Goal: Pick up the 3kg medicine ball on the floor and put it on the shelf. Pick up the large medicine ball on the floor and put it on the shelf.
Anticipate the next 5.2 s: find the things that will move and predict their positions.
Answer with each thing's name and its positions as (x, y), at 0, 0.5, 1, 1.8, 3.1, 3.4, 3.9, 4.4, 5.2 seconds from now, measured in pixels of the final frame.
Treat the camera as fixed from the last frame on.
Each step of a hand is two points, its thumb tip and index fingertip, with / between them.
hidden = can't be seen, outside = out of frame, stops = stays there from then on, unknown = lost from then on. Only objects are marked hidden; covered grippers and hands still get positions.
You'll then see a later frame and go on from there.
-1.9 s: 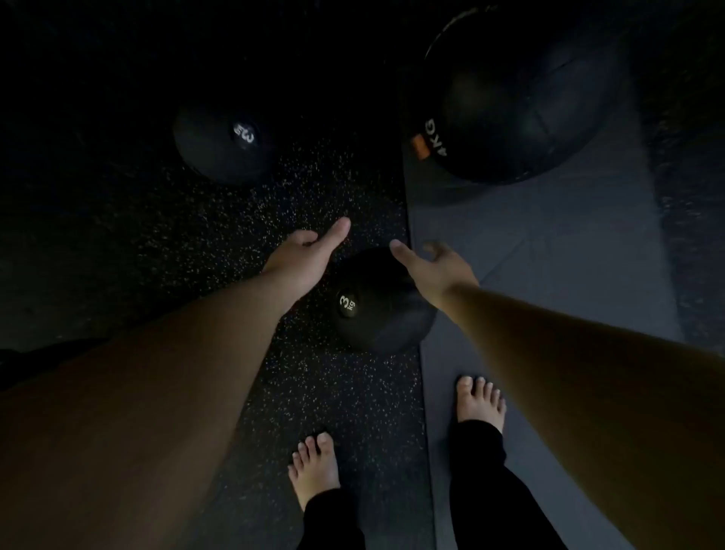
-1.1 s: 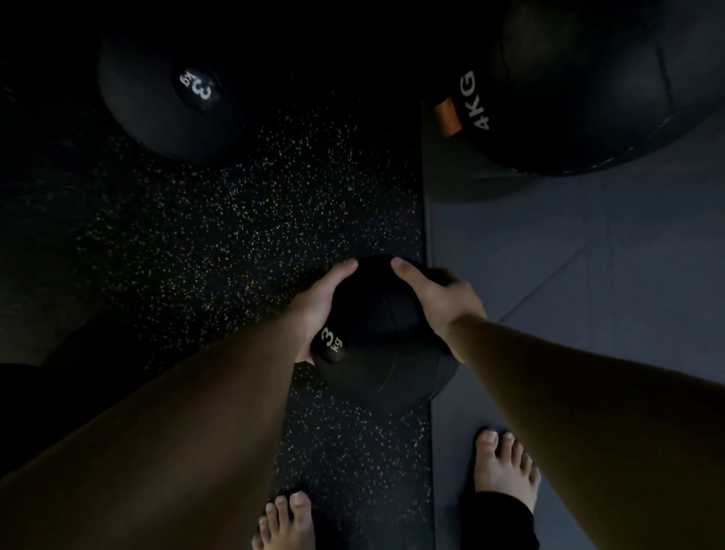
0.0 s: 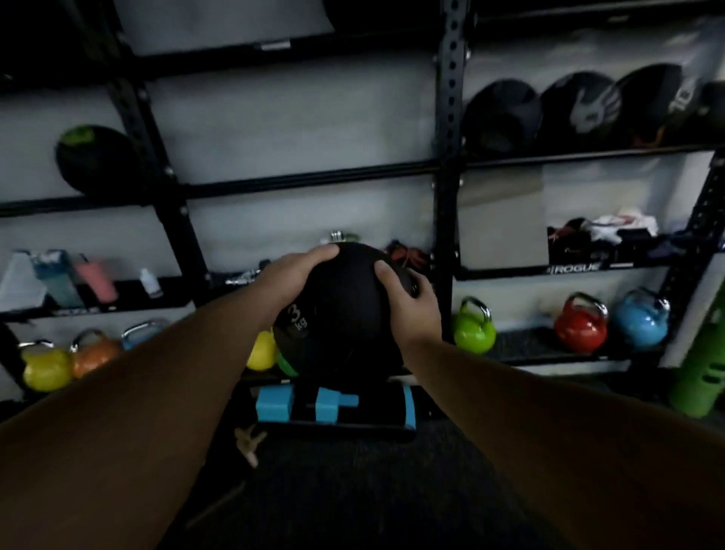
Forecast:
small black 3kg medicine ball: (343, 314) (282, 164) (246, 135) (208, 164) stops
left hand: (339, 243)/(337, 267) (275, 115)/(275, 135) (230, 101)/(234, 113) (208, 141)/(200, 143) (245, 134)/(241, 136) (286, 153)/(277, 153) (374, 227)/(345, 230) (420, 362)/(393, 358) outside
right hand: (375, 259)/(393, 262) (301, 123)/(326, 136) (253, 105)/(271, 109) (209, 143)/(219, 138) (256, 134)/(265, 133) (340, 139)/(351, 140) (433, 225)/(451, 230) (471, 355)/(488, 364) outside

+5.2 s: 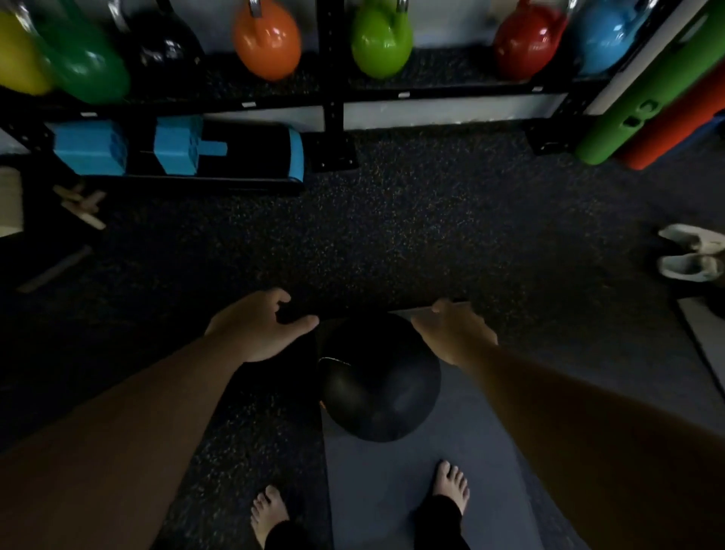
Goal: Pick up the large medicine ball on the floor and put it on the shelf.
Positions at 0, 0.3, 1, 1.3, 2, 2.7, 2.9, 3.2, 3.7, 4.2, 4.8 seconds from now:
large black 4kg medicine ball with orange tag: (379, 376) (379, 376) (372, 379) (371, 375) (205, 147) hidden hidden hidden hidden hidden hidden
left hand: (326, 315)/(296, 300) (363, 321)/(339, 317) (339, 330)/(328, 347) (339, 330)/(327, 343) (106, 2)/(137, 57) unknown
right hand: (411, 315)/(430, 309) (391, 330)/(415, 324) (382, 338)/(416, 332) (379, 337)/(411, 331) (227, 50)/(325, 83) unknown

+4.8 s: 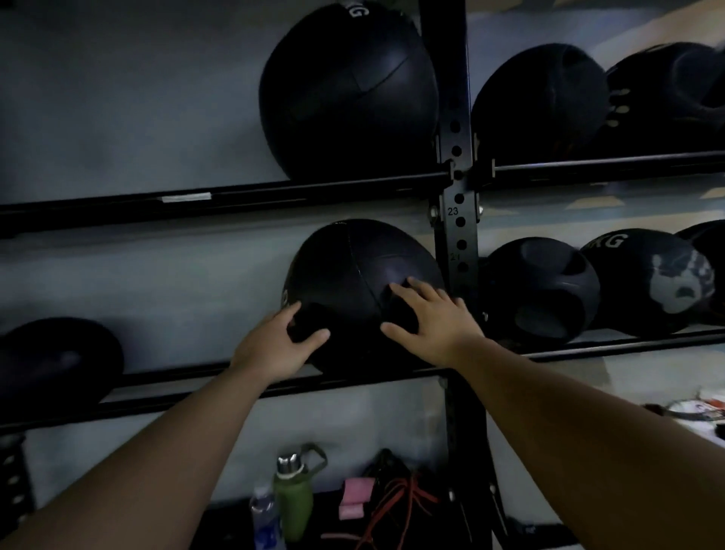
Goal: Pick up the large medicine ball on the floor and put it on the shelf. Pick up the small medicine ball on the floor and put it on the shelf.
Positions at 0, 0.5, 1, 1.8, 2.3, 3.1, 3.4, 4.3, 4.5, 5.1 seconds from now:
small black 3kg medicine ball: hidden hidden hidden hidden hidden hidden hidden outside (85, 439) (181, 339)
left hand: (338, 326)/(302, 305) outside unknown
right hand: (387, 324)/(396, 284) outside unknown

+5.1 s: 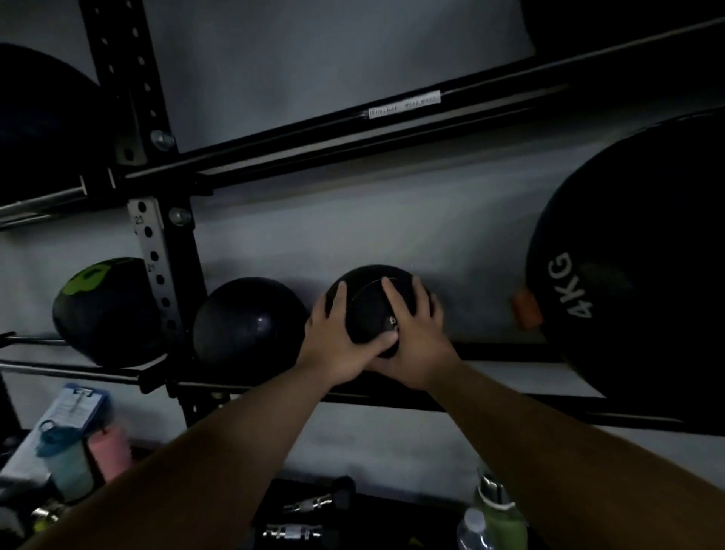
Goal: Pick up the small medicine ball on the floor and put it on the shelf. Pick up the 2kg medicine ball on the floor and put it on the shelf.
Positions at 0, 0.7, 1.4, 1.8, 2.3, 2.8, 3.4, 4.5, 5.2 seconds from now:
small black 3kg medicine ball: (376, 318) (361, 335) stops
left hand: (399, 323)/(346, 285) (335, 383)/(299, 325) unknown
right hand: (358, 355)/(388, 279) (358, 391)/(404, 312) unknown

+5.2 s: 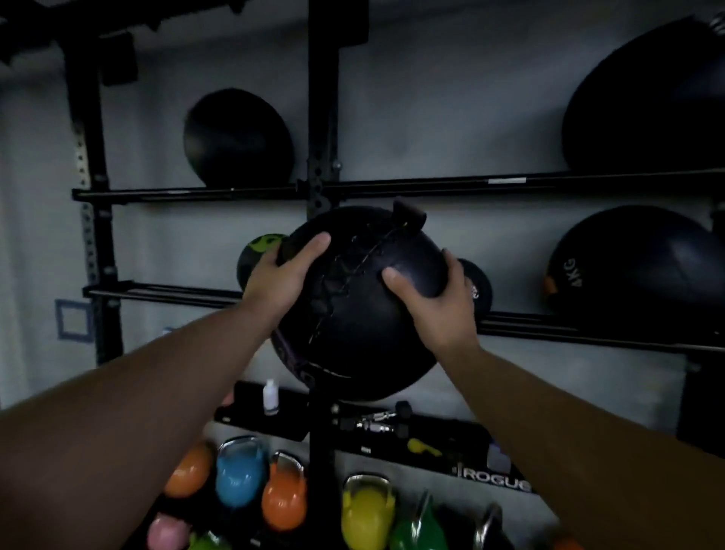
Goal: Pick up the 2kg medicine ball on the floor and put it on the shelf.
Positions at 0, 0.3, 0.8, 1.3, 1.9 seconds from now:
black laced 2kg medicine ball with purple tags: (362, 302) (393, 212) (403, 117) (383, 144) (375, 145)
left hand: (327, 229)/(307, 248) (370, 144)/(350, 164) (381, 79)/(355, 82) (379, 125)/(355, 104) (364, 133)/(346, 118)
right hand: (391, 274)/(441, 246) (416, 170)/(461, 153) (418, 92)/(453, 73) (427, 118)/(428, 125) (419, 166)/(435, 158)

